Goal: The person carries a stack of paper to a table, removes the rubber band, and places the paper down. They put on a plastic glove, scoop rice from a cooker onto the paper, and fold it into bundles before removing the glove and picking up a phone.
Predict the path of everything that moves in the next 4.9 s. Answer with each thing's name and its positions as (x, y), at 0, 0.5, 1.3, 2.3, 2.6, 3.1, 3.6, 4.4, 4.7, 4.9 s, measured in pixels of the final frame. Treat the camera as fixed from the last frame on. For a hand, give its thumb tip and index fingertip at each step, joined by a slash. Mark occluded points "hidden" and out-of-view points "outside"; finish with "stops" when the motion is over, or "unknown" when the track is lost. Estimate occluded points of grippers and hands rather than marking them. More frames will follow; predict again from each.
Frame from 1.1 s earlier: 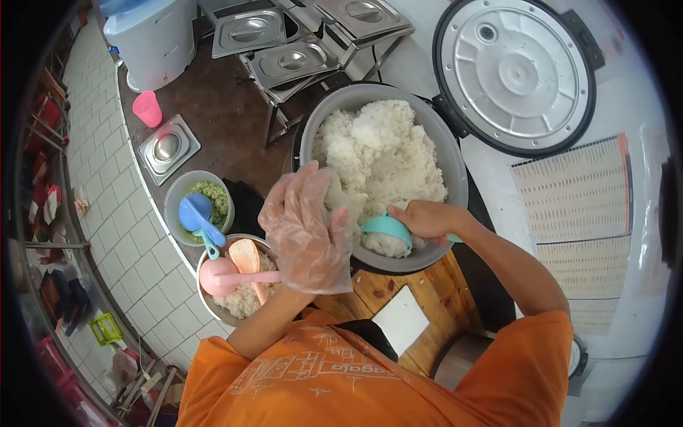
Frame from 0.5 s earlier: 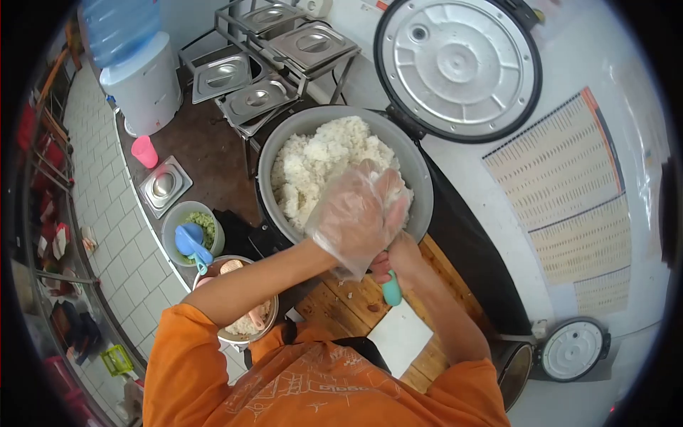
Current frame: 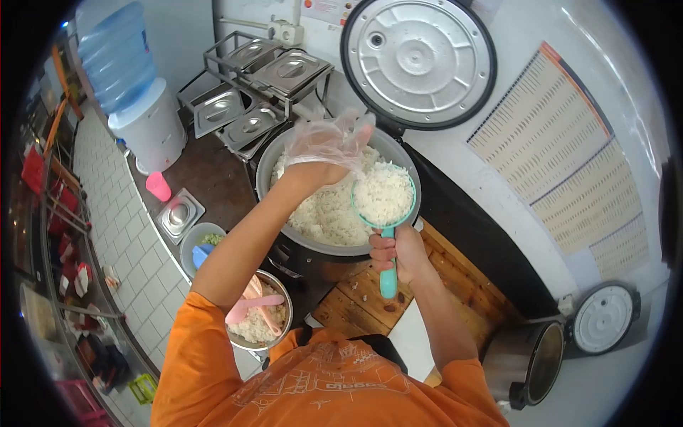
teal plastic rice scoop: (385, 213) (410, 256) (417, 342) (465, 346) stops
left hand: (362, 147)/(362, 122) (436, 195)/(431, 153) (402, 352)/(415, 320) (400, 356)/(417, 325) (399, 368)/(407, 351) (383, 346)/(387, 342) (416, 355)/(418, 339) (396, 351)/(400, 342) (400, 345)/(403, 340) (415, 348)/(410, 347)
right hand: (386, 217)/(383, 232) (416, 259)/(407, 274) (424, 348)/(436, 339) (430, 364)/(437, 358) (430, 366)/(435, 362) (430, 370)/(428, 371) (429, 332)/(431, 325) (421, 366)/(426, 358) (415, 362)/(422, 354) (417, 359)/(427, 351)

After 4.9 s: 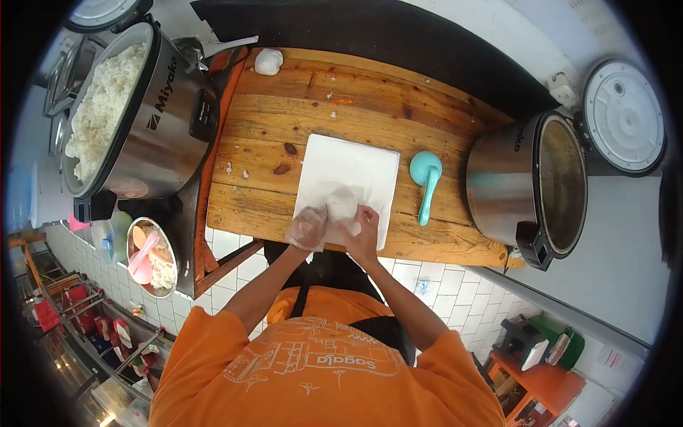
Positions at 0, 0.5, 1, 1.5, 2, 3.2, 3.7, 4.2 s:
teal plastic rice scoop: (427, 177) (427, 177) (427, 177) (433, 141) (116, 75) (82, 126) (86, 128) (338, 198)
white wrapping paper sheet: (341, 208) (296, 179) (279, 51) stops
left hand: (328, 209)/(321, 211) (287, 208)/(293, 196) (243, 210)/(246, 196) (134, 282)/(130, 250) (57, 188)/(37, 185) (32, 142)/(36, 125) (59, 91)/(64, 83) (91, 132)/(79, 103)
right hand: (344, 222)/(356, 206) (301, 192)/(305, 171) (285, 58)/(310, 63) (423, 161)/(439, 156) (94, 72)/(123, 56) (68, 136)/(68, 154) (75, 135)/(75, 158) (347, 201)/(328, 203)

